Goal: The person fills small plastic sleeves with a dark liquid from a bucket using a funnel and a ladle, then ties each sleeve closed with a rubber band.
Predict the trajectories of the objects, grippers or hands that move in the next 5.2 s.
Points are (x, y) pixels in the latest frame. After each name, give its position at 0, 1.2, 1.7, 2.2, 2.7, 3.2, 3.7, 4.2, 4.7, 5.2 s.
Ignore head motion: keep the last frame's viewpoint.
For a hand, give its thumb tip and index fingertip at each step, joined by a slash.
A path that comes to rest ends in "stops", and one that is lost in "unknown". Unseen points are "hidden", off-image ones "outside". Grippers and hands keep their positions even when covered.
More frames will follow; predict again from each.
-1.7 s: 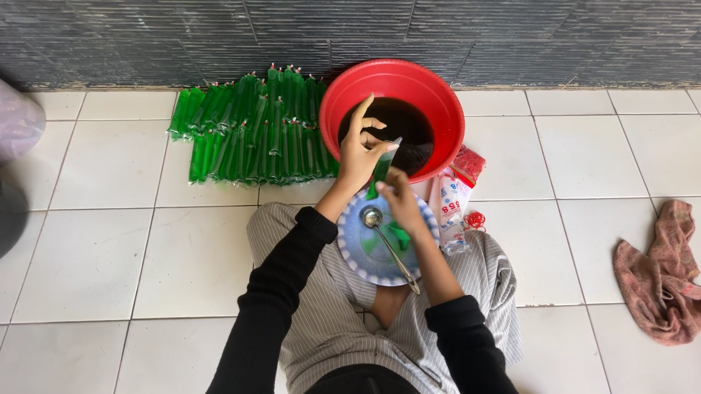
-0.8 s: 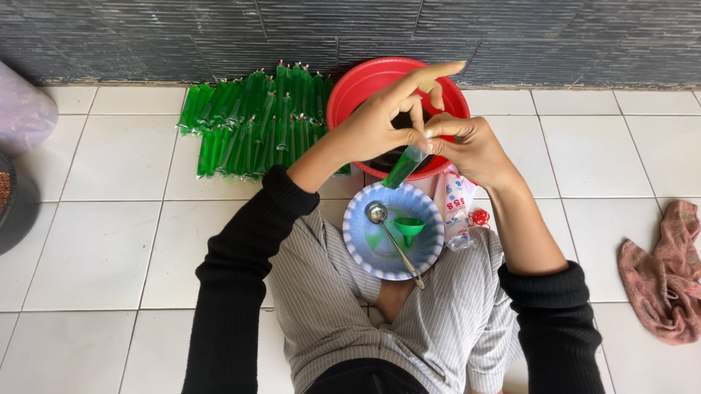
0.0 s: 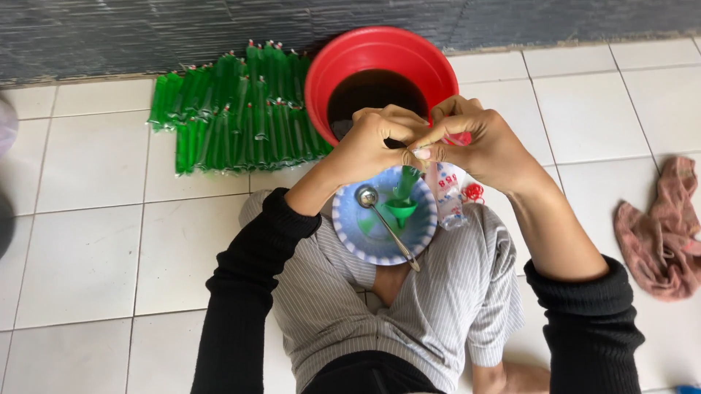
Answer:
plastic sleeve of green liquid: (409, 178) (431, 182) (387, 203) (362, 198) (498, 120) (391, 147) (407, 170) (412, 134) (378, 126) (418, 157)
red rubber band: hidden (487, 182) (392, 189) (402, 169) (562, 120) (472, 114) (476, 153) (468, 130) (399, 118) (382, 157)
left hand: (430, 168)/(420, 161) (447, 186)/(442, 191) (392, 194)/(387, 197) (385, 176)/(368, 175) (539, 94)/(515, 99) (490, 106)/(462, 106) (493, 138)/(468, 137) (464, 118)/(439, 123) (406, 100)/(391, 105) (408, 140)/(410, 141)
right hand: (416, 155)/(416, 146) (479, 177)/(482, 176) (396, 189)/(397, 188) (437, 156)/(443, 162) (588, 188)/(571, 170) (509, 139)/(469, 148) (475, 176)/(455, 178) (464, 153)/(441, 155) (421, 137)/(397, 140) (378, 165)/(380, 166)

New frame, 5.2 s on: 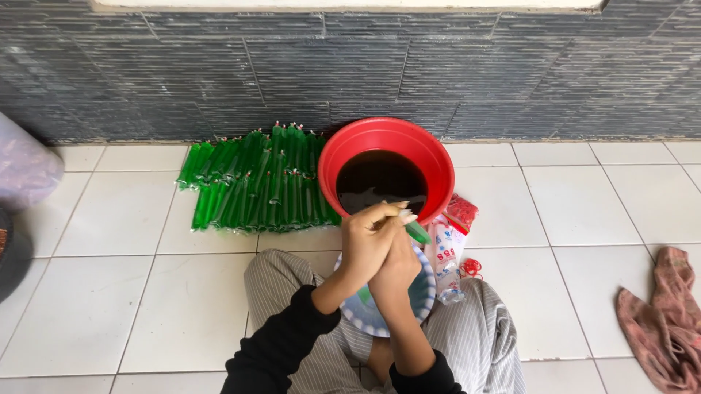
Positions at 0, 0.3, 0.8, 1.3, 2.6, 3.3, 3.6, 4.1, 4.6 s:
plastic sleeve of green liquid: (415, 229) (393, 252) (371, 274) (370, 259) (380, 257) (385, 258) (384, 262) (381, 246) (374, 255)
red rubber band: (384, 226) (377, 239) (370, 255) (376, 252) hidden (386, 239) (389, 237) (389, 228) hidden
left hand: (406, 213)/(408, 215) (376, 232)/(371, 232) (370, 245)/(363, 251) (370, 240)/(363, 244) (400, 244)/(403, 236) (377, 232)/(383, 232) (370, 228)/(377, 234) (377, 226)/(380, 228) (379, 218)/(384, 228)
right hand: (381, 233)/(382, 234) (368, 253)/(372, 259) (374, 261)/(376, 277) (395, 257)/(384, 248) (391, 245)/(390, 242) (393, 247)/(395, 240) (415, 240)/(417, 232) (407, 237)/(414, 207) (387, 242)/(396, 210)

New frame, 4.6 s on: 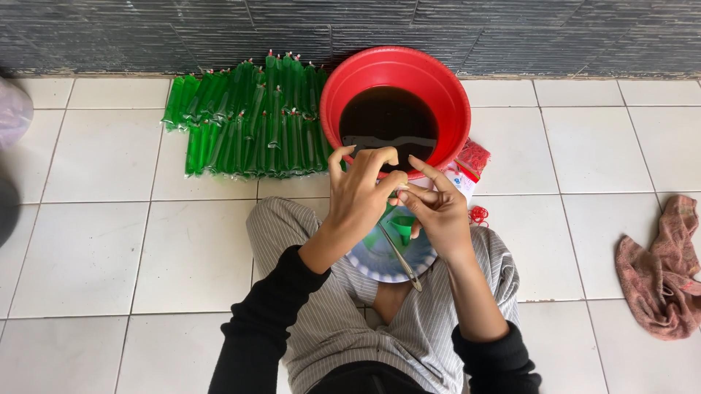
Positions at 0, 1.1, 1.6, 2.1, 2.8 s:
plastic sleeve of green liquid: (387, 211) (405, 219) (395, 240) (396, 244) (388, 224)
left hand: (394, 171)/(399, 183) (402, 203)/(400, 191) (410, 196)/(409, 197) (393, 200)/(399, 209) (384, 194)/(388, 197)
right hand: (400, 197)/(411, 162) (413, 200)/(423, 180) (412, 199)/(416, 179) (412, 220)/(407, 186) (409, 211)/(417, 173)

